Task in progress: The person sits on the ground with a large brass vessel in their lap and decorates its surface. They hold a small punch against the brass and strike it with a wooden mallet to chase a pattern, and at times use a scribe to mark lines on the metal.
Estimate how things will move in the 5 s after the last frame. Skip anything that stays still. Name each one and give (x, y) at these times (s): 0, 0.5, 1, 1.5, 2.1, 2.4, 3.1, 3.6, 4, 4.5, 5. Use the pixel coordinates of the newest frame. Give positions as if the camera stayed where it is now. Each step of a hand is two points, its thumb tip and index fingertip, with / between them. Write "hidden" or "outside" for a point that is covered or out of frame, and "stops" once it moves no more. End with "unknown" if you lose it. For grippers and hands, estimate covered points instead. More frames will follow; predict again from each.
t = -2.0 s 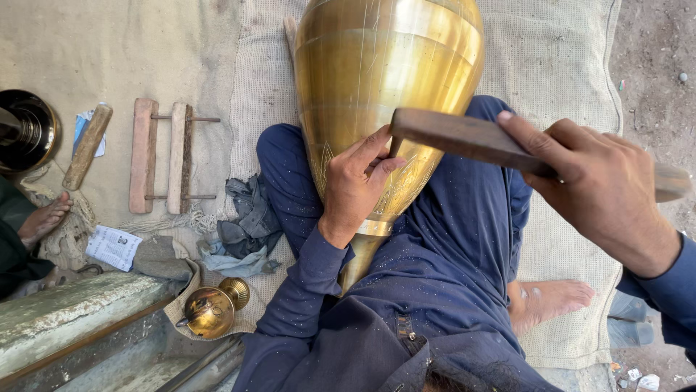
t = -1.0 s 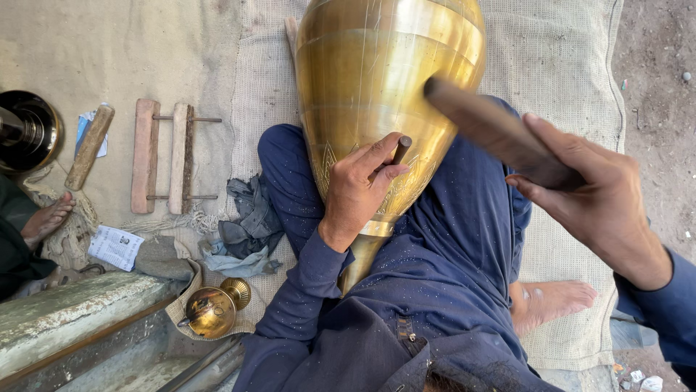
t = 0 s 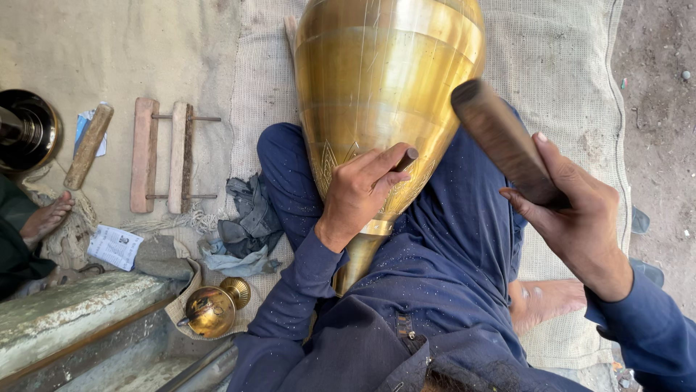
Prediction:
dark flat wooden mallet stick: (513, 150) (506, 179) (514, 167) (539, 158) (483, 189) (476, 183) (545, 138) (496, 160) (543, 142) (496, 163) (495, 158)
small metal punch: (401, 164) (402, 165) (404, 161) (406, 165) (374, 130) (411, 131) (415, 132) (416, 133) (411, 136) (409, 137) (406, 141)
left hand: (410, 176)/(408, 140) (408, 176)/(410, 141) (411, 176)/(410, 140) (412, 178)/(413, 144) (385, 144)/(377, 112) (415, 149)/(433, 103) (416, 150)/(434, 110) (415, 151)/(433, 112) (413, 153)/(431, 112) (411, 156)/(426, 114) (408, 159)/(422, 118)
right hand: (509, 199)/(542, 133) (503, 206)/(526, 145) (502, 220)/(523, 152) (505, 206)/(537, 153) (465, 227)/(503, 169) (467, 225)/(496, 177) (501, 190)/(544, 143) (496, 205)/(518, 154) (504, 193)/(548, 141) (499, 205)/(518, 154) (492, 204)/(516, 149)

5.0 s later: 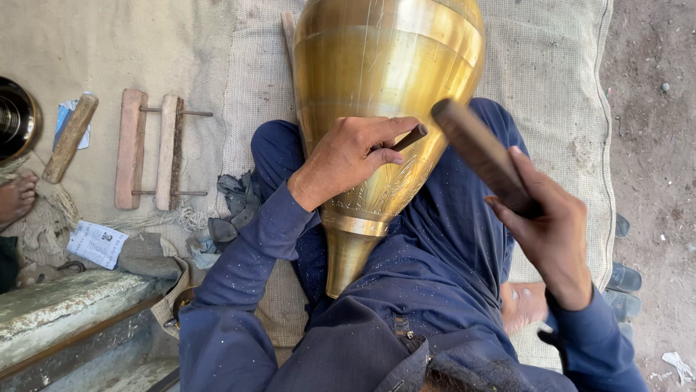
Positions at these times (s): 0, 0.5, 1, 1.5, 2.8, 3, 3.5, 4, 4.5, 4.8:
dark flat wooden mallet stick: (489, 161) (492, 160) (516, 153) (520, 153) (489, 184) (494, 183) (496, 177) (454, 167) (481, 176) (505, 183)
small metal punch: (403, 143) (399, 144) (398, 147) (395, 150) (378, 161) (377, 158) (346, 165) (345, 185) (370, 170) (387, 160)
left hand: (405, 160)/(420, 120) (400, 164)/(413, 122) (399, 164)/(411, 123) (396, 167)/(407, 127) (385, 175)/(387, 134) (383, 172)/(382, 133) (362, 168)/(338, 151) (365, 177)/(340, 159) (368, 173)/(359, 169) (392, 174)/(396, 138)
right hand: (486, 207)/(511, 153) (488, 208)/(518, 153) (493, 202)/(537, 140) (494, 204)/(541, 142) (493, 213)/(499, 160) (494, 214)/(490, 156) (482, 197)/(489, 133) (467, 202)/(446, 125) (484, 203)/(461, 140) (511, 218)/(516, 160)

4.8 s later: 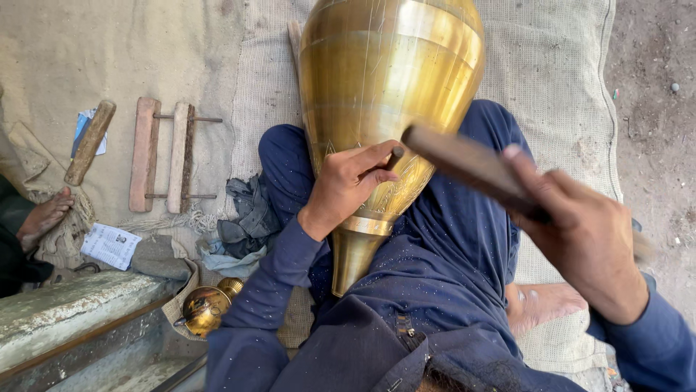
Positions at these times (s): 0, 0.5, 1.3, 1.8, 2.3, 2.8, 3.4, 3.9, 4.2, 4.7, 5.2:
dark flat wooden mallet stick: (508, 183) (488, 213) (503, 190) (485, 187) (513, 140) (480, 149) (494, 154) (520, 154) (522, 154) (500, 185) (480, 182)
small metal punch: (390, 162) (414, 179) (403, 166) (383, 163) (363, 160) (364, 157) (367, 164) (357, 168) (366, 170) hidden hidden
left hand: (396, 175)/(398, 140) (406, 187)/(435, 168) (401, 181)/(413, 150) (376, 175)/(367, 160) (376, 166)/(360, 140) (377, 165)/(354, 136) (381, 166)/(369, 160) (372, 172)/(352, 151) (380, 177)/(363, 153) (376, 175)/(368, 162) (382, 180)/(371, 163)
right hand: (514, 219)/(518, 160) (487, 236)/(514, 202) (494, 216)/(515, 169) (483, 216)/(464, 157) (497, 155)/(484, 99) (467, 184)/(439, 114) (483, 191)/(462, 131) (503, 177)/(486, 118) (499, 174)/(477, 128) (488, 216)/(462, 165) (496, 219)/(486, 148)

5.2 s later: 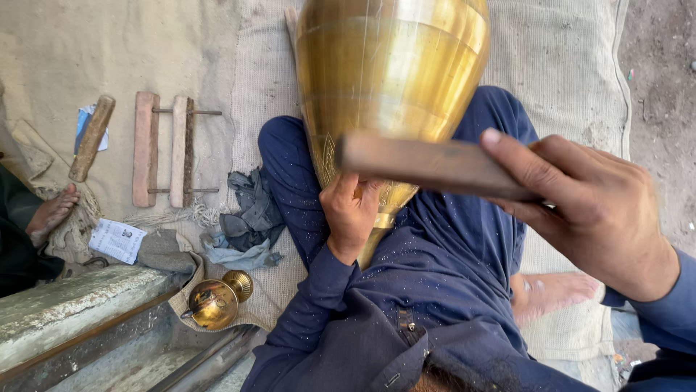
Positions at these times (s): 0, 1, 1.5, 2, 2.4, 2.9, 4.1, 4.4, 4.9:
dark flat wooden mallet stick: (484, 172) (514, 190) (536, 201) (538, 201) (489, 195) (549, 198) (502, 204) (472, 197) (485, 164)
small metal punch: hidden (419, 160) (419, 158) (418, 161) (413, 153) (407, 159) (405, 168) (362, 130) (366, 161)
left hand: (384, 170)/(372, 153) (411, 169)/(442, 145) (414, 175)/(443, 145) (414, 174)/(445, 144) (410, 166)/(434, 136) (405, 176)/(428, 141) (401, 179)/(429, 154) (375, 143)/(363, 112) (383, 164)/(360, 146)
right hand: (501, 209)/(490, 137) (487, 218)/(538, 175) (498, 220)/(536, 193) (498, 225)/(544, 193) (481, 230)/(518, 185) (490, 217)/(529, 195) (475, 235)/(508, 198) (465, 236)/(496, 178) (478, 186)/(479, 125)

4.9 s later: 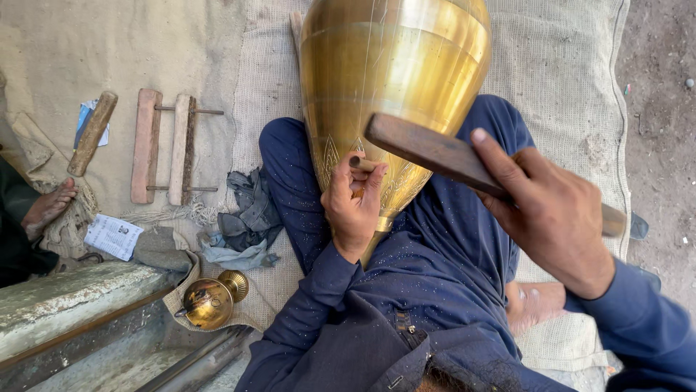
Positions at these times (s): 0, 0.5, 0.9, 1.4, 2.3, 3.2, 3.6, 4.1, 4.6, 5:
dark flat wooden mallet stick: (484, 172) (504, 178) (527, 187) (504, 180) (544, 217) (514, 217) (479, 210) (549, 212) (496, 170) (508, 166)
small metal punch: (367, 166) (382, 162) (395, 159) (391, 157) (423, 173) (423, 178) (407, 162) (412, 167) (398, 154) (398, 156)
left hand: (382, 169)/(360, 150) (388, 169)/(380, 153) (405, 171)/(398, 132) (402, 172)/(392, 137) (415, 181)/(442, 161) (415, 187)/(442, 171) (405, 174)/(432, 145) (402, 170)/(435, 155) (399, 172)/(412, 135) (398, 170)/(412, 138)
right hand: (477, 193)/(479, 133) (490, 211)/(471, 150) (509, 213)/(506, 150) (494, 214)/(517, 135) (497, 238)/(531, 213) (480, 245)/(516, 212) (466, 233)/(501, 194) (492, 228)/(532, 205) (486, 216)/(511, 162) (487, 210)/(520, 149)

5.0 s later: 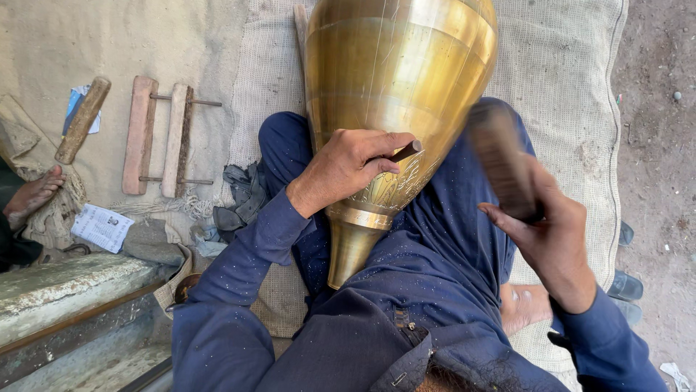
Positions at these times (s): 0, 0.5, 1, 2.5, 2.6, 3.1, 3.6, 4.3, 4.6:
dark flat wooden mallet stick: (508, 169) (511, 178) (512, 162) (482, 164) (510, 179) (523, 181) (544, 189) (484, 199) (498, 193)
small metal punch: (400, 155) (381, 154) (372, 156) hidden hidden hidden (414, 163) stops
left hand: (399, 169)/(415, 137) (389, 167)/(384, 131) (384, 163)/(372, 150) (380, 170)/(359, 150) (380, 169)/(362, 150) (396, 166)/(385, 133) (412, 179)/(429, 145) (408, 176)/(436, 151) (408, 176)/(437, 152)
right hand: (486, 211)/(521, 152) (506, 210)/(492, 146) (495, 184)/(466, 136) (469, 182)/(452, 123) (506, 182)/(450, 148) (511, 206)/(499, 149) (505, 217)/(560, 172) (483, 228)/(500, 185) (489, 223)/(524, 184)

